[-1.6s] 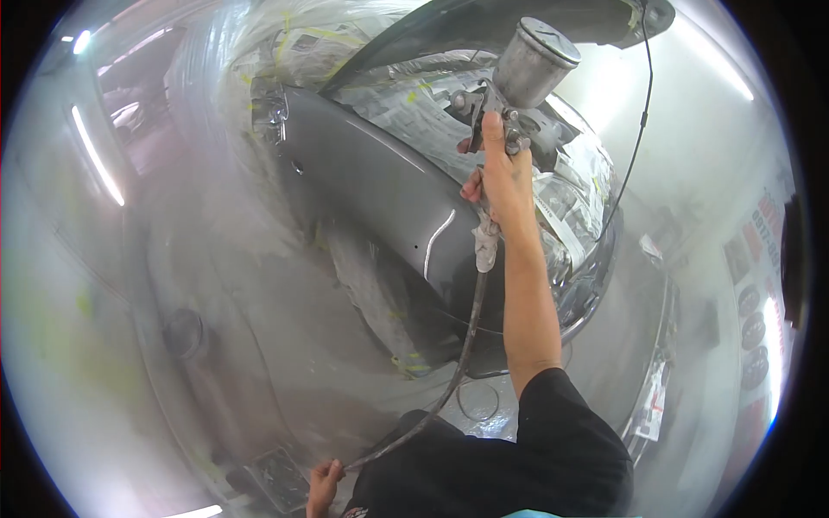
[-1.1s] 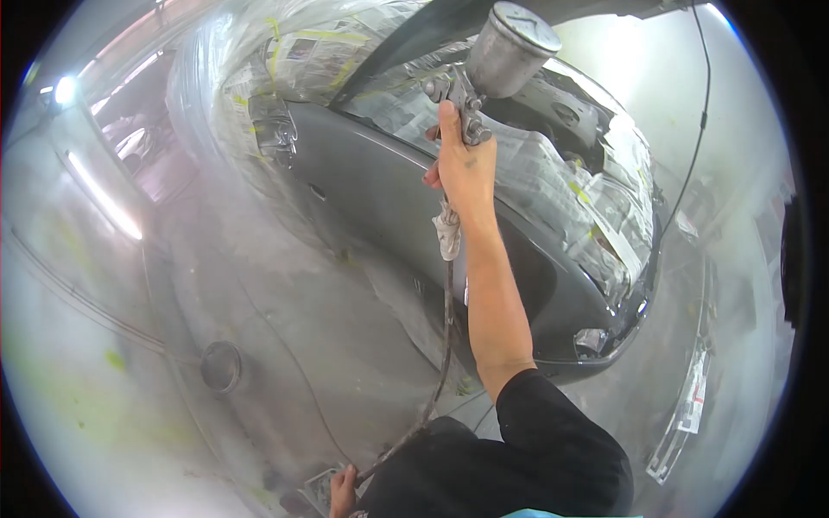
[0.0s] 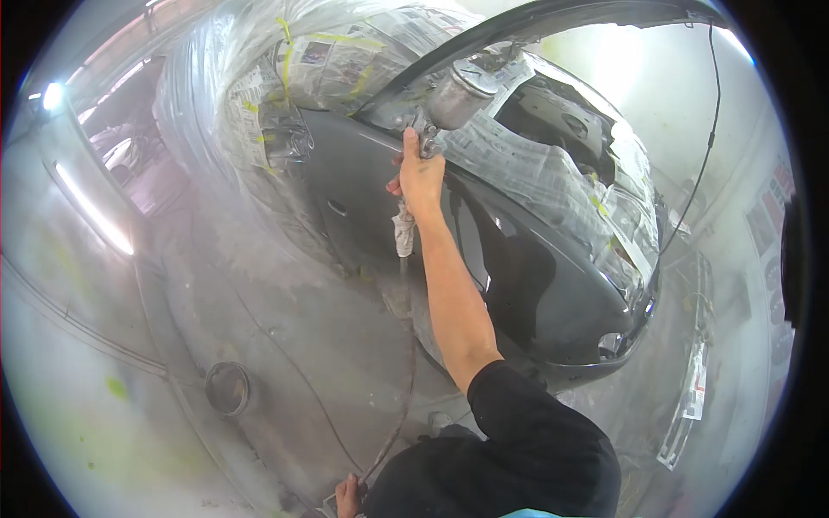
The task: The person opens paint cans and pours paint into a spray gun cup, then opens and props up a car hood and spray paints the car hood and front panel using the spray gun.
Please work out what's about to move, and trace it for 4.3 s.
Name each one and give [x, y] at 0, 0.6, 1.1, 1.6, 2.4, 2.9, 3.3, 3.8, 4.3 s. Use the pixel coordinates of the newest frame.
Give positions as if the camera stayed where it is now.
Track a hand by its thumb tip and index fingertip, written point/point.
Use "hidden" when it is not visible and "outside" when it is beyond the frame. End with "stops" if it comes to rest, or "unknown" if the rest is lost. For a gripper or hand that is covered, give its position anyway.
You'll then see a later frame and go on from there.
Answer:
metal spray gun with cup: [434, 122] [489, 116] [730, 128] [697, 111] [686, 111] [601, 88] [560, 114] [541, 115] [682, 116]
black air hose: [409, 382] [473, 389] [524, 407] [565, 417] [597, 400] [539, 397] [484, 397] [476, 383] [543, 398]
left hand: [351, 473]/[355, 479] [366, 470]/[369, 475] [390, 471]/[394, 479] [445, 498]/[430, 488] [475, 491]/[454, 490] [412, 497]/[409, 495] [382, 504]/[382, 500] [394, 504]/[400, 503] [409, 487]/[413, 494]
right hand: [412, 129]/[402, 161] [466, 136]/[460, 161] [709, 116]/[675, 120] [700, 123]/[660, 125] [683, 135]/[659, 138] [573, 110]/[562, 121] [563, 122]/[518, 128] [543, 109]/[505, 120] [656, 125]/[627, 135]

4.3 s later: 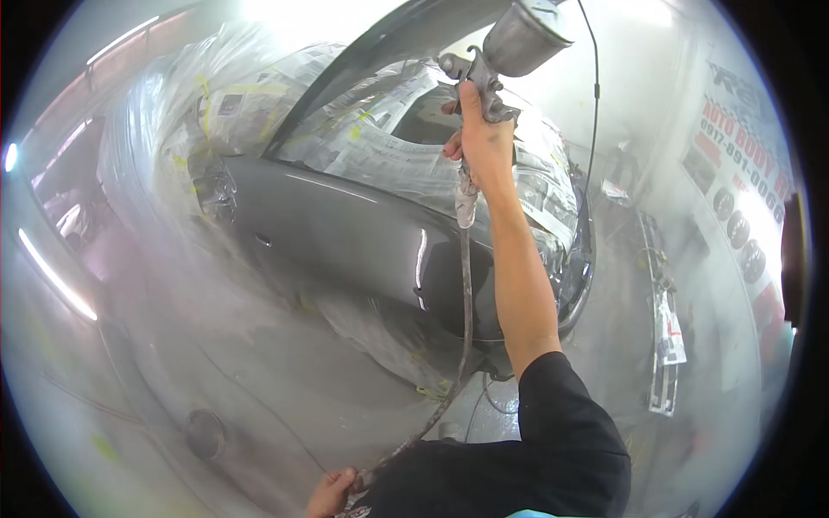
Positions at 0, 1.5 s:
metal spray gun with cup: [494, 67] [662, 51]
black air hose: [464, 365] [559, 320]
left hand: [351, 469]/[361, 478] [533, 457]/[514, 457]
right hand: [459, 85]/[450, 105] [671, 60]/[635, 55]

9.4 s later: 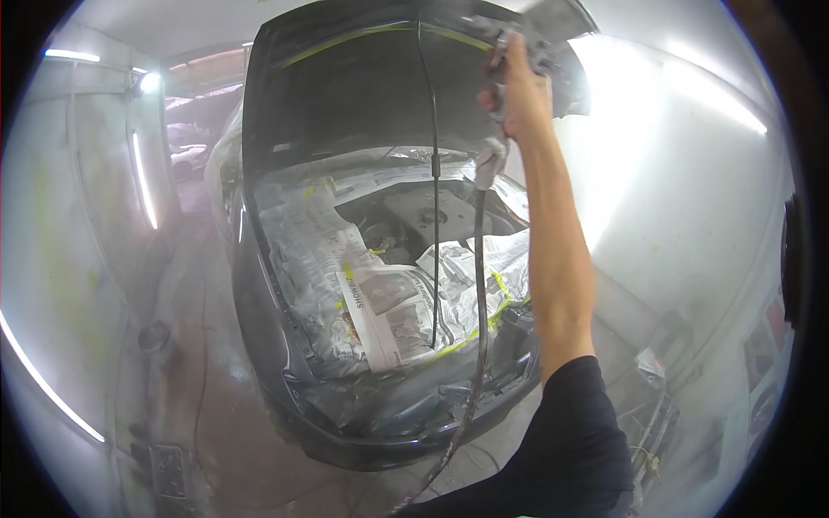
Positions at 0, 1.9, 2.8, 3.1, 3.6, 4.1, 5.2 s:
metal spray gun with cup: hidden hidden [238, 78] [224, 121] [227, 130] [230, 119] [138, 483]
black air hose: hidden hidden [328, 458] [285, 405] [279, 414] [288, 512] outside

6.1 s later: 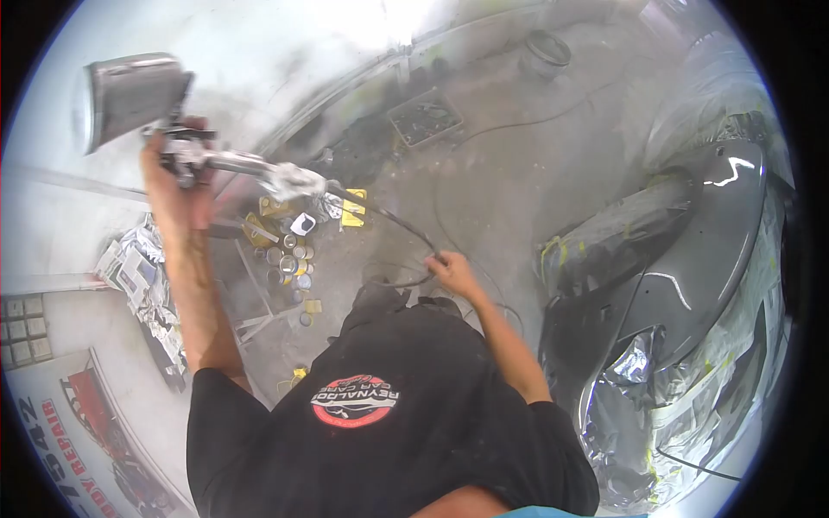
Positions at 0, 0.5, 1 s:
metal spray gun with cup: [168, 127] [174, 212] [283, 237]
black air hose: [402, 224] [377, 100] [386, 265]
left hand: [161, 138]/[187, 121] [180, 214]/[186, 200] [293, 239]/[298, 238]
right hand: [426, 261]/[431, 261] [465, 76]/[467, 53] [380, 294]/[390, 287]

